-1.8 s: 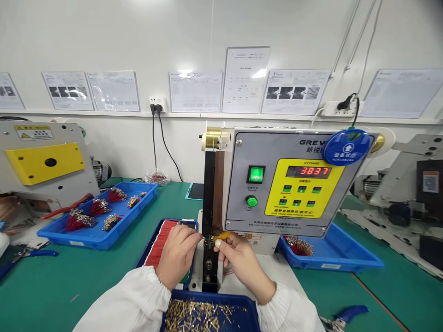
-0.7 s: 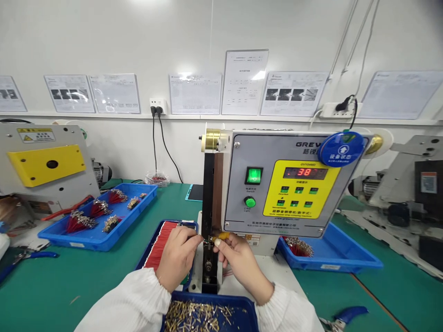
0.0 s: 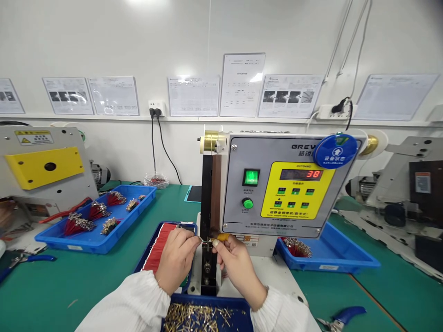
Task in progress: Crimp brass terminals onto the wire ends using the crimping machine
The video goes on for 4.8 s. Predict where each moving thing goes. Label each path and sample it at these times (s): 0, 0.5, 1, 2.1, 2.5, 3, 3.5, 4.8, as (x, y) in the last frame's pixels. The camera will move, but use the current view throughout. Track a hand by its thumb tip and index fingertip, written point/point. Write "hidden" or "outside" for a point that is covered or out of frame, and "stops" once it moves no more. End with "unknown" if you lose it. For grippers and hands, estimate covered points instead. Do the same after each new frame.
short coloured wires with brass terminal: (206, 242) (205, 242) (206, 242) (206, 242) (207, 241) (234, 255) (234, 255) (231, 263)
right hand: (212, 238)/(217, 247) (213, 239)/(217, 246) (214, 239)/(217, 245) (214, 240)/(215, 248) (215, 238)/(216, 247) (251, 256)/(249, 260) (252, 257)/(248, 261) (233, 312)/(236, 317)

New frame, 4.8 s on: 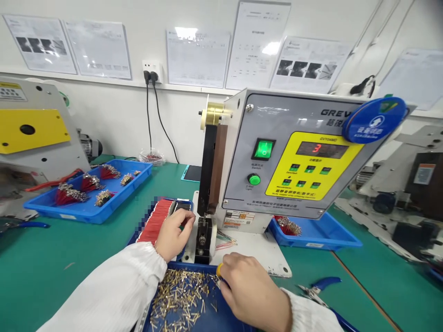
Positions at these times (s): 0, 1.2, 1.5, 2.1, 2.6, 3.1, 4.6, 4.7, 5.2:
left hand: (192, 217)/(194, 221) (192, 218)/(194, 221) (192, 218)/(194, 221) (192, 217)/(194, 220) (192, 218)/(194, 221) (192, 219)/(194, 222) (192, 218)/(194, 221) (191, 216)/(193, 219) (156, 208)/(160, 211)
right hand: (223, 278)/(226, 282) outside (201, 318)/(218, 313) (218, 307)/(227, 302) (202, 299)/(208, 305) (210, 302)/(218, 305) (209, 307)/(218, 306) (211, 310)/(216, 308) (218, 294)/(212, 294)

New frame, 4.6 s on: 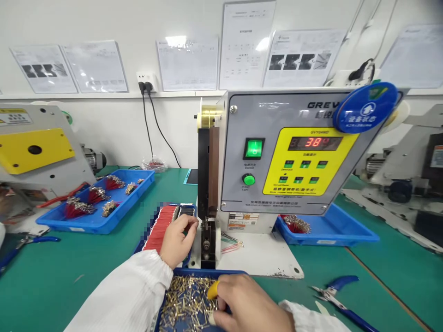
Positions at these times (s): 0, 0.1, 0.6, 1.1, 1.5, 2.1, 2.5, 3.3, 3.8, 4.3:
left hand: (195, 223)/(197, 226) (193, 222)/(196, 225) (160, 216)/(164, 218) (160, 217)/(164, 220) (160, 215)/(163, 220) (180, 224)/(183, 230) (181, 227)/(184, 234) (182, 218)/(184, 224) (181, 217)/(185, 223) (183, 213)/(186, 219)
right hand: (218, 315)/(226, 314) (220, 318)/(225, 316) (227, 301)/(220, 301) (221, 299)/(221, 303) (218, 289)/(213, 296) (220, 291)/(219, 297) (217, 302)/(225, 304) (217, 299)/(230, 299) (207, 283)/(235, 286) (209, 273)/(230, 283)

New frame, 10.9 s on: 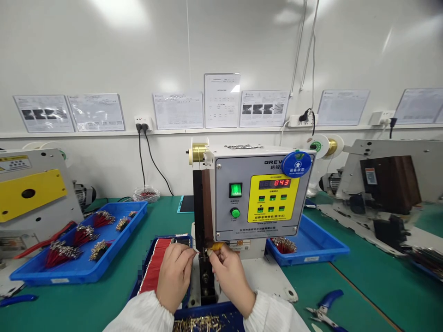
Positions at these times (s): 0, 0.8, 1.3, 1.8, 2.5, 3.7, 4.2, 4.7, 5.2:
bunch of short coloured wires: (199, 252) (223, 251) (228, 262) (226, 266) (229, 269) stops
right hand: (210, 248)/(212, 257) (238, 254)/(236, 257) (245, 262)/(241, 266) (246, 268)/(238, 272) (235, 300)/(239, 312) unknown

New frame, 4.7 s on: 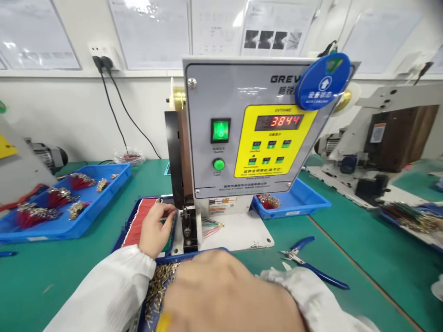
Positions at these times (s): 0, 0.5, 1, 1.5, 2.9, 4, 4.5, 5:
left hand: (174, 212)/(175, 214) (174, 213)/(175, 215) (174, 214)/(176, 214) (172, 214)/(177, 212) (157, 224)/(166, 224) (158, 214)/(158, 215) (164, 211)/(166, 215) (162, 211)/(164, 218)
right hand: (181, 325)/outside (189, 294)/(192, 283) (200, 289)/(204, 277) (203, 281)/(208, 284) (198, 288)/(205, 290) (197, 288)/(206, 288) (196, 287)/(203, 289) (199, 278)/(202, 286)

